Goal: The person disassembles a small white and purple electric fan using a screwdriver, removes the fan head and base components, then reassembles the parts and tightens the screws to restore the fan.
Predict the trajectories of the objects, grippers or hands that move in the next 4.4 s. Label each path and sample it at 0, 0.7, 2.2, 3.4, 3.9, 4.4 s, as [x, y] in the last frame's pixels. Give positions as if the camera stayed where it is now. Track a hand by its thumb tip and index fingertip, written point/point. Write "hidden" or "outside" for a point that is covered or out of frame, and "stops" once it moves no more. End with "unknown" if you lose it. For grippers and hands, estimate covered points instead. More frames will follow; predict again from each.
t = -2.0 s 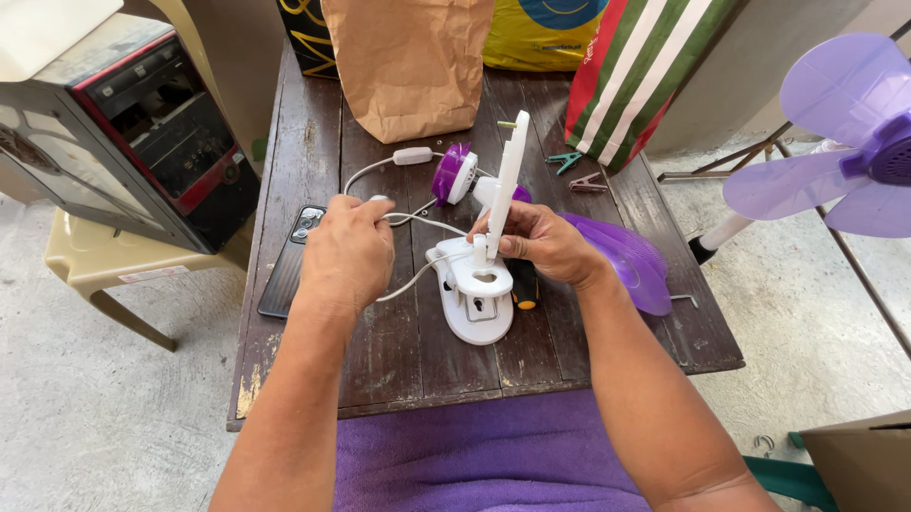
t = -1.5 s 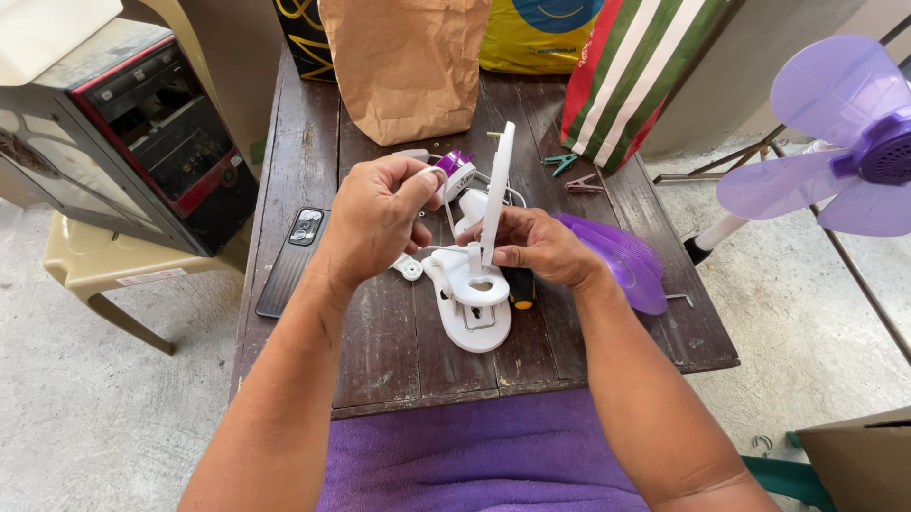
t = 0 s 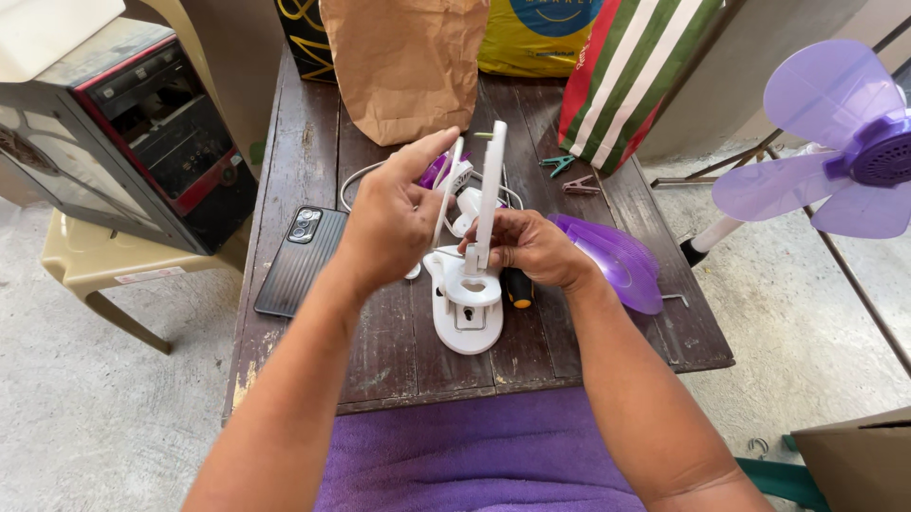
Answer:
white fan clip base with upright arm: [471, 284] [474, 284] [466, 280] [461, 220] [410, 279] [453, 308]
curved white plastic arm half: [447, 192] [374, 221] stops
white power cord with switch and plug: [349, 185] [349, 185] [641, 194] [449, 233] [321, 183] [531, 205]
left hand: [428, 192]/[445, 129] [496, 258]/[478, 221] [468, 266]/[443, 230] [482, 265]/[436, 187] [484, 260]/[441, 190] [469, 278]/[471, 221]
right hand: [488, 260]/[469, 237] [489, 254]/[468, 230] [720, 153]/[709, 144] [458, 138]/[460, 147] [457, 173]/[474, 182] [453, 266]/[471, 265]

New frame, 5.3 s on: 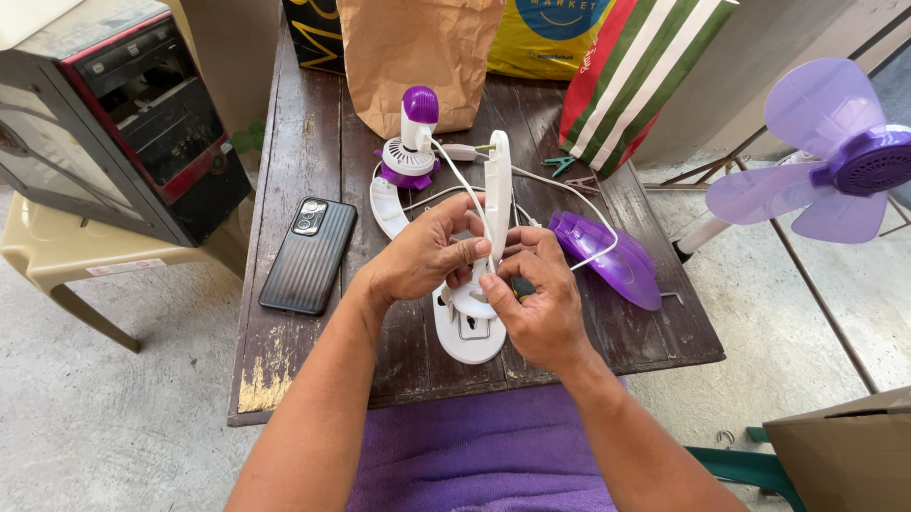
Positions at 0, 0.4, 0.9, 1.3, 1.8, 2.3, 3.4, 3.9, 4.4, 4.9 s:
white fan clip base with upright arm: [474, 296] [480, 289] [480, 284] [483, 288] [480, 287] [475, 285] [479, 284] stops
curved white plastic arm half: [387, 209] [387, 209] [387, 209] [387, 209] [387, 209] [387, 209] [394, 234] [404, 249] [409, 220] [441, 177]
purple and white fan motor head: [413, 145] [413, 145] [427, 162] [456, 163] [472, 160] stops
white power cord with switch and plug: [473, 196] [473, 189] [475, 158] [492, 141] [501, 139] [490, 143] [502, 150] stops
left hand: [492, 244]/[499, 201] [493, 249]/[483, 165] [494, 243]/[483, 163] [497, 251]/[485, 171] [498, 247]/[510, 227] [495, 244]/[504, 234] [395, 195]/[357, 190] [409, 210]/[383, 200] [423, 228]/[397, 220] [430, 170]/[443, 157]
right hand: [485, 282]/[497, 283] [519, 110]/[482, 108] [470, 108]/[435, 90] [507, 125]/[479, 83] [529, 136]/[510, 111] [527, 159]/[499, 122] [534, 221]/[495, 130] [529, 213]/[492, 127] stops

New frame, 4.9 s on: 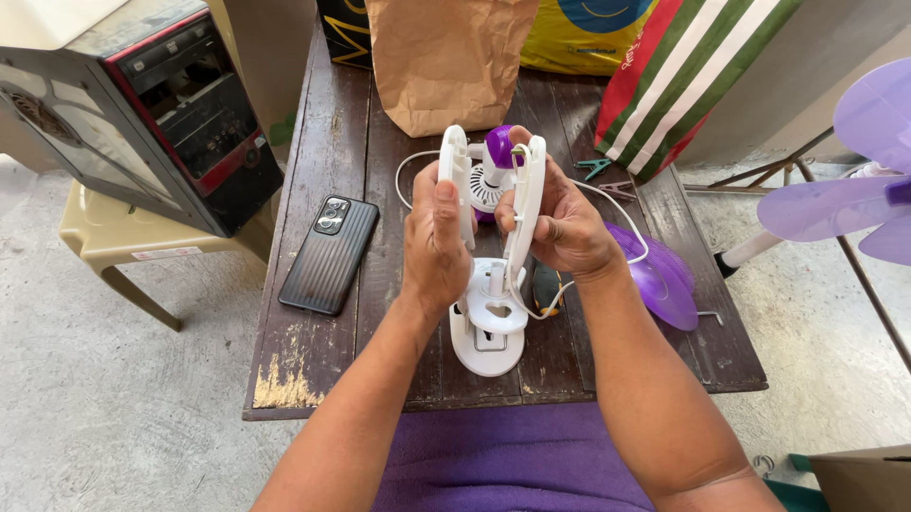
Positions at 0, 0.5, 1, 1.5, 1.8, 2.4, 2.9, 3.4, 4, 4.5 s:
white fan clip base with upright arm: [494, 294] [500, 297] [506, 304] [499, 325] [499, 328] [497, 329] [497, 331] [496, 333] stops
curved white plastic arm half: [457, 185] [469, 183] [483, 181] [495, 197] [502, 201] [509, 202] [508, 203] [498, 207] [508, 211] [510, 215]
white power cord with switch and plug: [518, 154] [514, 156] [519, 155] [532, 156] [398, 174] [398, 174] [398, 174] [516, 165] [531, 169] [534, 175]
left hand: [441, 182]/[459, 164] [454, 196]/[461, 165] [476, 209]/[480, 161] [550, 259]/[484, 166] [548, 254]/[490, 165] [551, 257]/[504, 186] [543, 253]/[504, 187] [526, 253]/[508, 215] [540, 270]/[530, 240] [538, 272]/[526, 253]
right hand: [544, 227]/[511, 133] [540, 229]/[508, 134] [540, 225]/[514, 137] [555, 233]/[527, 140] [526, 236]/[525, 138] [535, 236]/[528, 140] [535, 241]/[526, 140] [562, 175]/[516, 152] [570, 175]/[545, 167] [572, 178]/[546, 172]

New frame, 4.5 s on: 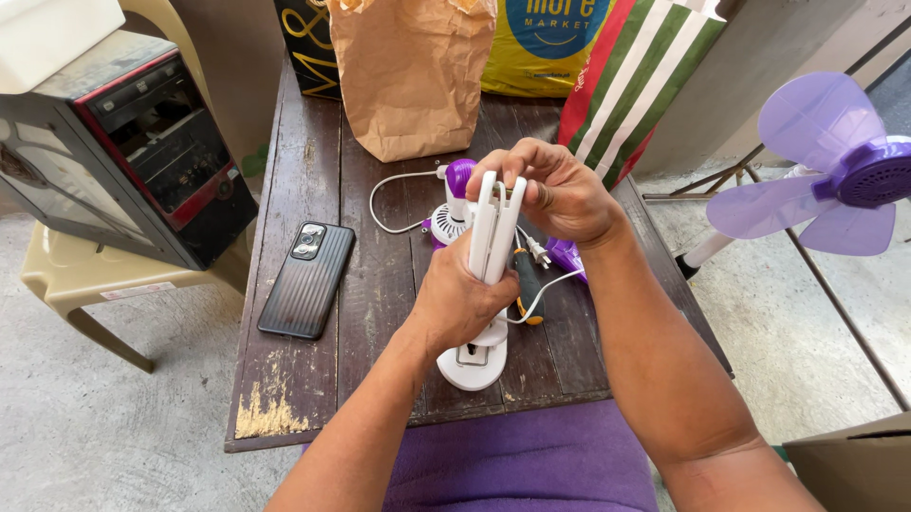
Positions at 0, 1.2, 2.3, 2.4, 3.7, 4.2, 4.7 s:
curved white plastic arm half: [483, 228] [482, 229] [482, 231] [476, 232] [500, 240] [493, 247] [494, 236]
white power cord with switch and plug: [501, 189] [548, 204] [520, 229] [520, 229] [556, 207] stops
left hand: [513, 278]/[500, 262] [509, 279]/[500, 249] [516, 270]/[493, 229] [517, 270]/[490, 228] [521, 289]/[514, 255] [471, 238]/[527, 255] [478, 238]/[521, 258]
right hand: [534, 190]/[511, 186] [518, 183]/[515, 162] [523, 189]/[484, 171] [522, 192]/[494, 168] [536, 226]/[516, 183] [530, 221]/[497, 186] [534, 230]/[524, 176]

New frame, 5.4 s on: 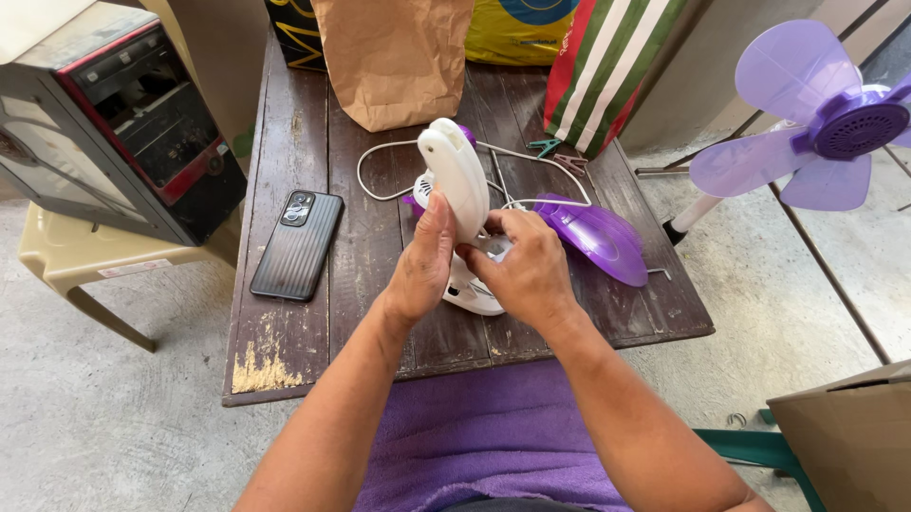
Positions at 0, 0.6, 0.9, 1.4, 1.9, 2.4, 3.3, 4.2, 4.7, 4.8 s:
white fan clip base with upright arm: [473, 277] [467, 273] [484, 280] [498, 275] [471, 268] [469, 266] [472, 271] [495, 266] [506, 258] [505, 258]
curved white plastic arm half: [455, 182] [459, 185] [498, 180] [506, 180] [485, 178] [466, 182] [462, 179] [506, 168] [512, 161] [511, 161]
left hand: [434, 200]/[463, 169] [469, 242]/[481, 220] [489, 242]/[502, 225] [492, 236]/[500, 225] [402, 203]/[414, 200] [382, 199]/[380, 198] [450, 245]/[454, 232] [473, 239]/[474, 227] [482, 236]/[477, 229] [483, 238]/[478, 230]
right hand: [461, 253]/[480, 223] [462, 256]/[481, 229] [480, 254]/[511, 237] [490, 245]/[520, 229] [476, 248]/[497, 235] [499, 259]/[495, 226] [486, 247]/[486, 229] [511, 236]/[507, 225] [525, 229]/[519, 219] [522, 228]/[516, 220]

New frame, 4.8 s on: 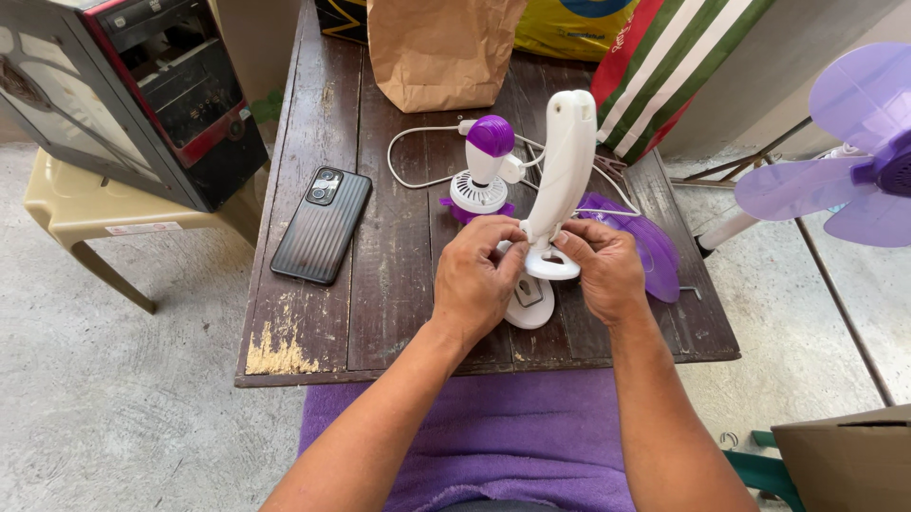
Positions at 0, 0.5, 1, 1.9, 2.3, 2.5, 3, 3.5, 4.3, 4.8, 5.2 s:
white fan clip base with upright arm: [542, 266] [506, 272] [478, 265] [480, 266] [478, 265] [477, 265] [477, 266] [477, 265] [479, 261] [478, 253] [482, 260]
curved white plastic arm half: [561, 164] [503, 169] [489, 164] [479, 161] [479, 160] [478, 161] [480, 163] [477, 160] [476, 156] [472, 152] [481, 161]
black and orange screwdriver: [565, 217] [565, 217] [580, 242] [670, 277] [663, 279] [659, 277] [655, 290] [651, 264] [643, 251] [639, 233] [636, 245]
left hand: [526, 244]/[521, 234] [503, 245]/[491, 234] [474, 236]/[471, 231] [470, 236]/[467, 229] [470, 237]/[467, 230] [470, 236]/[467, 229] [469, 236]/[468, 231] [470, 237]/[468, 229] [471, 233]/[468, 227] [468, 224]/[465, 219] [475, 231]/[472, 225]
right hand: [561, 235]/[553, 225] [526, 243]/[520, 230] [570, 263]/[583, 241] [691, 302]/[693, 270] [682, 303]/[685, 271] [679, 302]/[681, 272] [676, 312]/[685, 288] [696, 282]/[715, 255] [714, 264]/[708, 239] [709, 231]/[708, 222] [704, 249]/[701, 234]

